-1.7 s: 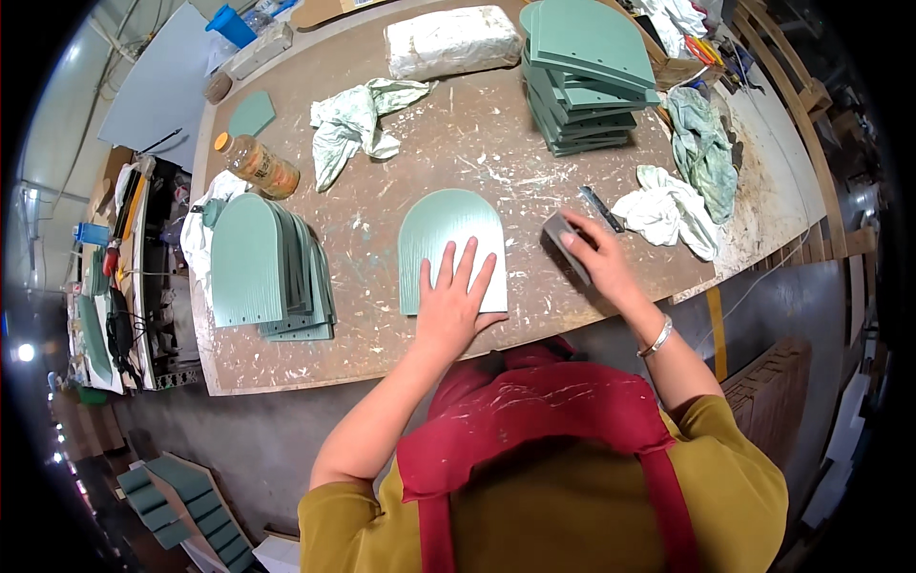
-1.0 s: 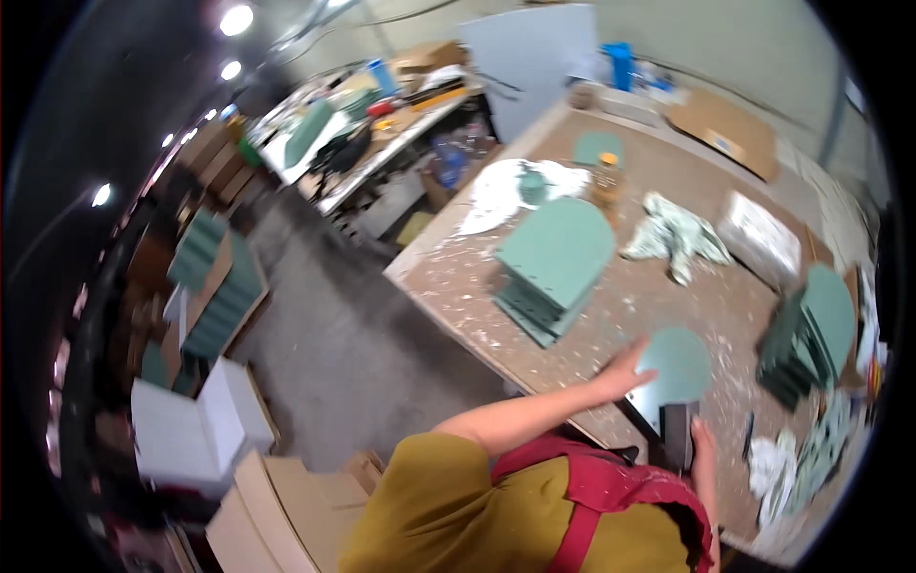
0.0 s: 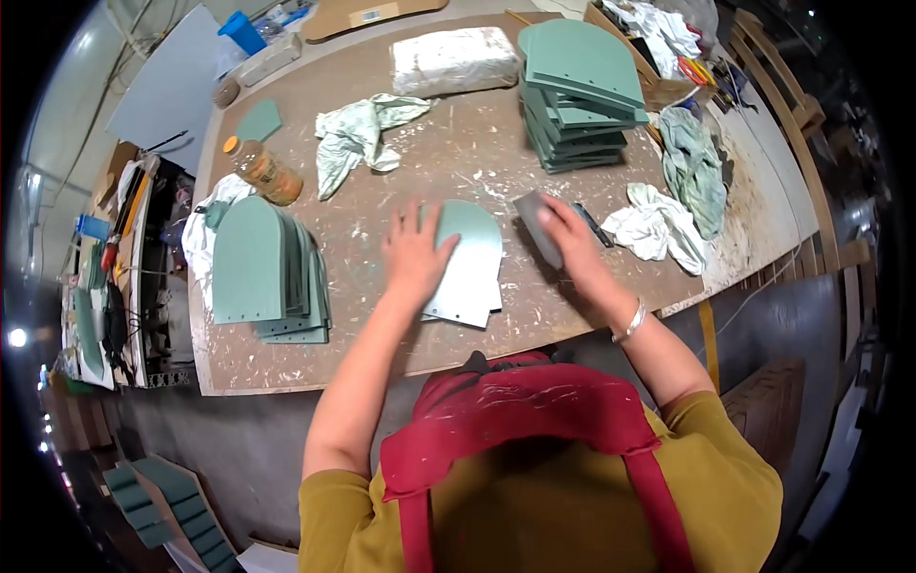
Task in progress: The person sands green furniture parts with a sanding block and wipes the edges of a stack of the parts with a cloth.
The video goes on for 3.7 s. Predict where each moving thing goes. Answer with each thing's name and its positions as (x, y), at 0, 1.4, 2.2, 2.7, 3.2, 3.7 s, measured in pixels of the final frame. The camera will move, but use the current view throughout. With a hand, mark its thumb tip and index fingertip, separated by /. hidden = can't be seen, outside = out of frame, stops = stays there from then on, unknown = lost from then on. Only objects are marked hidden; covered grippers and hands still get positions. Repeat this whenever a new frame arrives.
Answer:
gray sanding block: (540, 228) (392, 245) (396, 230) (441, 184) (552, 232) (409, 186)
green arched panel: (455, 262) (448, 261) (453, 265) (454, 255) (466, 246) (282, 213)
left hand: (453, 238)/(438, 203) (494, 330)/(488, 276) (505, 324)/(500, 270) (501, 318)/(500, 269) (432, 263)/(410, 276) (228, 235)/(243, 241)
right hand: (535, 230)/(527, 211) (404, 252)/(399, 230) (398, 267)/(390, 248) (447, 187)/(454, 174) (563, 208)/(540, 214) (416, 147)/(387, 164)

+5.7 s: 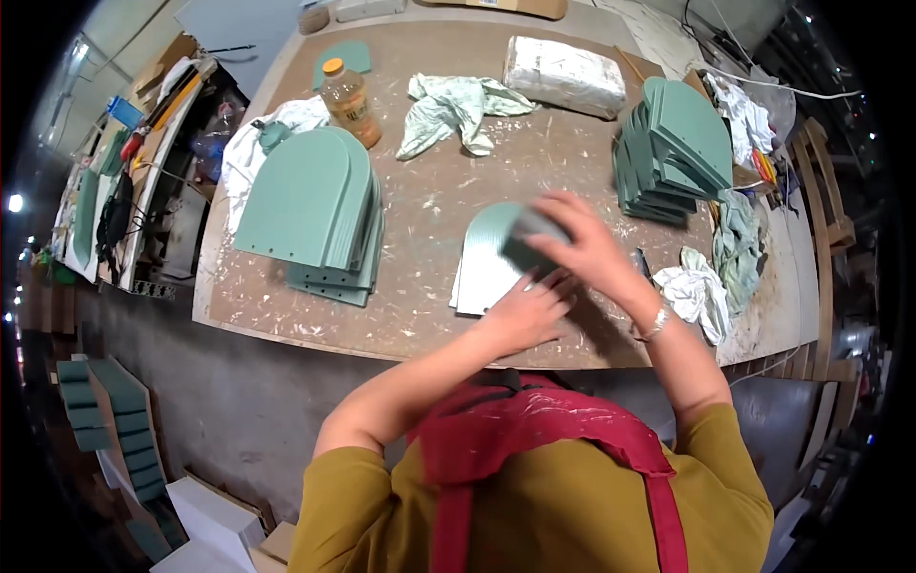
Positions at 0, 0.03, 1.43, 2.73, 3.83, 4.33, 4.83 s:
gray sanding block: (535, 233) (511, 246) (554, 192) (587, 322) (632, 269) (638, 282) (535, 293)
green arched panel: (504, 262) (501, 263) (519, 257) (507, 263) (606, 265) (625, 255) (513, 229)
left hand: (556, 335)/(570, 301) (556, 334)/(571, 298) (521, 260)/(521, 227) (469, 219)/(454, 196) (499, 291)/(498, 270) (593, 308)/(575, 262) (458, 285)/(455, 246)
right hand: (538, 245)/(535, 211) (515, 256)/(511, 217) (545, 198)/(553, 177) (587, 325)/(582, 290) (643, 251)/(639, 245) (649, 265)/(627, 266) (545, 282)/(524, 269)

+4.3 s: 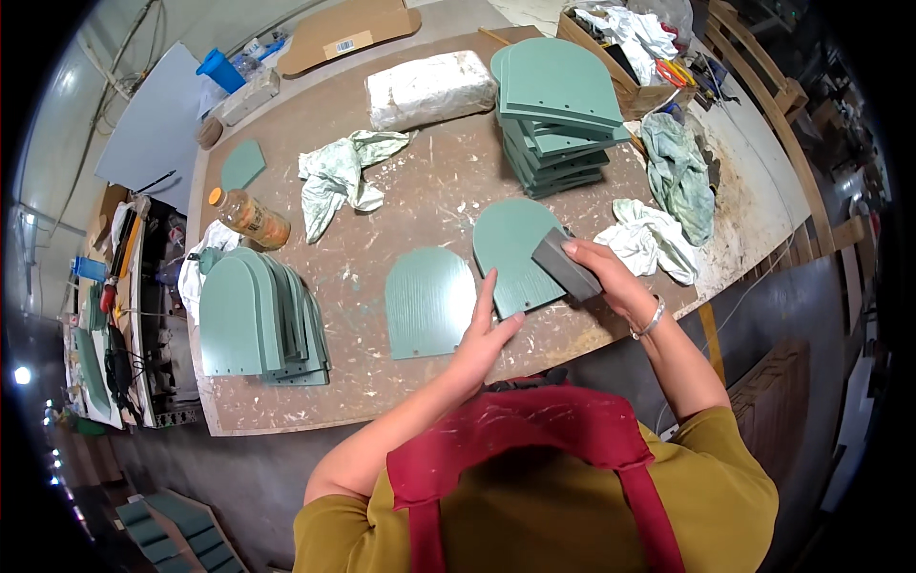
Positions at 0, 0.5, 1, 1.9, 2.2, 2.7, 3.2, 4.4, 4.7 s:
gray sanding block: (567, 265) (454, 325) (508, 274) (468, 242) (467, 228) (375, 295) (385, 249) (515, 280) (501, 289)
green arched panel: (522, 255) (408, 278) (426, 283) (445, 292) (440, 289) (438, 288) (445, 286) (221, 282) (228, 312)
left hand: (521, 314)/(495, 272) (387, 342)/(370, 309) (475, 358)/(489, 332) (434, 250)/(430, 224) (435, 253)/(423, 224) (478, 349)/(470, 301) (486, 345)/(480, 296) (158, 328)/(174, 324) (179, 345)/(175, 342)
right hand: (568, 245)/(552, 253) (453, 315)/(441, 304) (524, 249)/(500, 250) (462, 264)/(461, 232) (460, 243)/(463, 213) (379, 297)/(367, 279) (391, 271)/(380, 254) (523, 262)/(512, 252) (501, 275)/(495, 265)

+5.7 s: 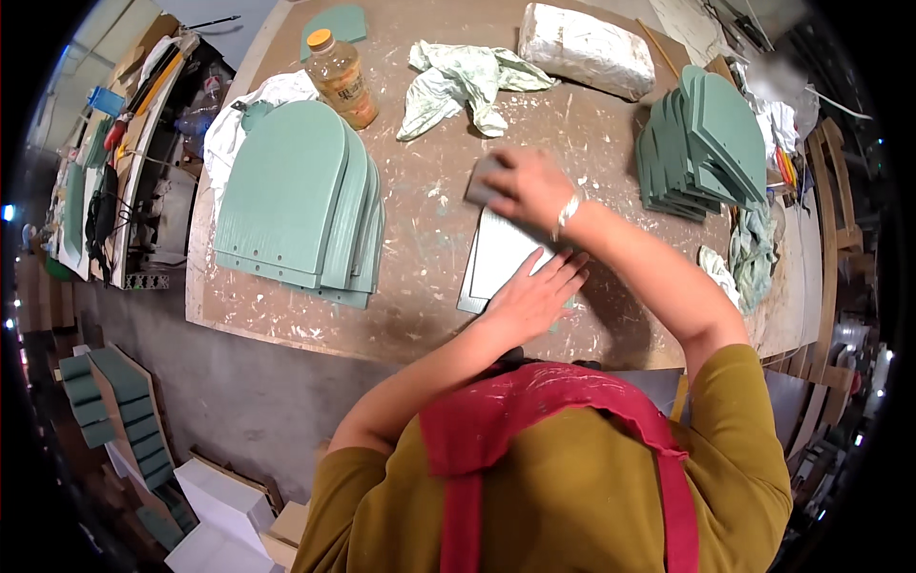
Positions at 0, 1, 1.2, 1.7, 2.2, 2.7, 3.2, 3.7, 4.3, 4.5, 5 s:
gray sanding block: (490, 182) (560, 205) (580, 311) (569, 288) (580, 301) (579, 279) (575, 273) (516, 327) (602, 231) (557, 211) (443, 251)
green arched panel: (520, 248) (522, 252) (522, 250) (518, 256) (518, 252) (484, 206) (496, 262) (505, 255) (492, 246) (496, 251) (513, 250)
left hand: (567, 311)/(582, 273) (515, 226)/(511, 188) (515, 224)/(510, 190) (514, 227)/(514, 195) (472, 260)/(450, 225) (458, 242)/(448, 198) (498, 242)/(490, 202) (499, 237)/(495, 201) (516, 292)/(510, 251) (528, 322)/(532, 278) (531, 319)/(531, 276)
right hand: (494, 202)/(482, 181) (555, 211)/(565, 186) (567, 331)/(582, 295) (552, 307)/(572, 274) (591, 284)/(578, 269) (600, 267)/(579, 251) (572, 292)/(583, 247) (522, 350)/(501, 331) (595, 242)/(605, 210) (548, 213)/(558, 191) (445, 275)/(437, 250)

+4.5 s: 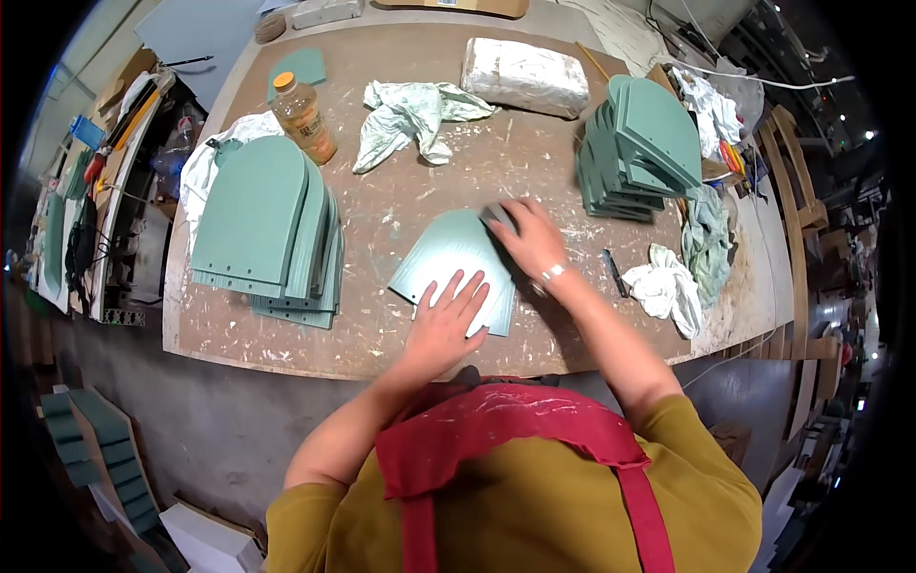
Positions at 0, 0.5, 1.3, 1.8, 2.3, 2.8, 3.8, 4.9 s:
gray sanding block: (501, 223) (394, 270) (559, 260) (542, 279) (397, 310) (460, 199) (528, 310) (621, 258)
green arched panel: (448, 268) (467, 267) (450, 256) (232, 199) stops
green arched panel: (494, 308) (494, 308) (494, 308) (494, 308) (465, 274) (461, 276) (476, 279) (482, 283)
left hand: (484, 331)/(483, 288) (488, 329)/(484, 288) (426, 232)/(410, 217) (179, 206)/(180, 211) (525, 334)/(534, 292) (524, 337)/(530, 295) (465, 255)/(467, 222) (446, 243)/(440, 204)
right hand: (492, 226)/(500, 206) (401, 292)/(392, 269) (554, 251)/(554, 231) (537, 271)/(538, 247) (416, 332)/(391, 313) (456, 216)/(456, 195) (517, 336)/(513, 302) (606, 267)/(623, 241)

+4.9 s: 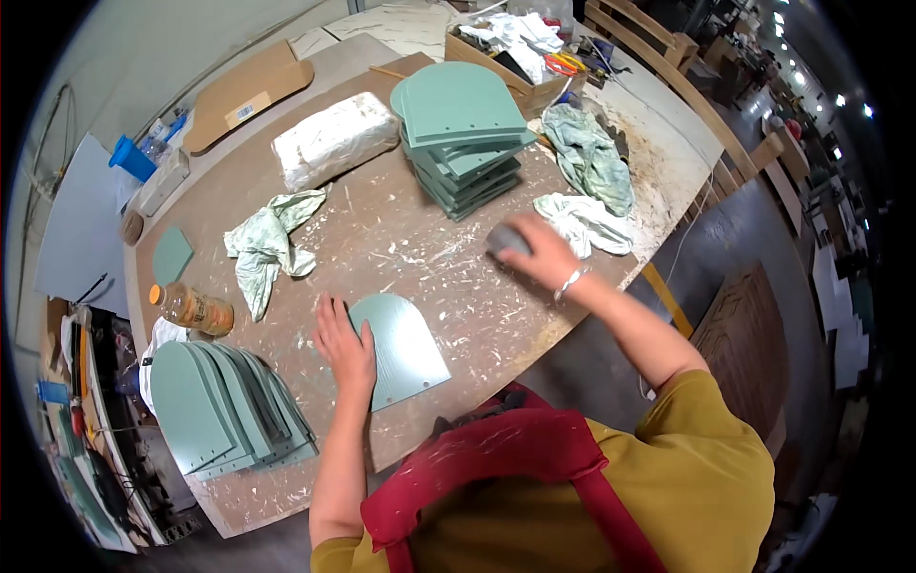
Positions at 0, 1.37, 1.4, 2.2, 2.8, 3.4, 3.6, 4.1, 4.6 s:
gray sanding block: (508, 244) (547, 200) stops
green arched panel: (398, 350) (408, 354) (407, 344) (410, 354) (388, 356) (401, 344) (404, 336) (334, 349) (399, 342)
pale green-white cloth: (268, 246) (378, 322) (381, 282) (297, 306) (325, 309) (425, 323) (422, 319) (445, 281) (468, 280)
left hand: (362, 326)/(336, 299) (380, 364)/(350, 338) (378, 365)/(351, 337) (306, 325)/(279, 297) (340, 315)/(329, 295) (393, 399)/(354, 373) (366, 369)/(352, 351) (316, 388)/(309, 367) (425, 394)/(391, 351)
right hand: (505, 257)/(506, 223) (398, 303)/(393, 297) (399, 283)/(394, 278) (384, 388)/(370, 354) (441, 404)/(407, 377) (436, 347)/(433, 326) (426, 341)/(425, 317) (458, 294)/(455, 253) (412, 269)/(389, 266)

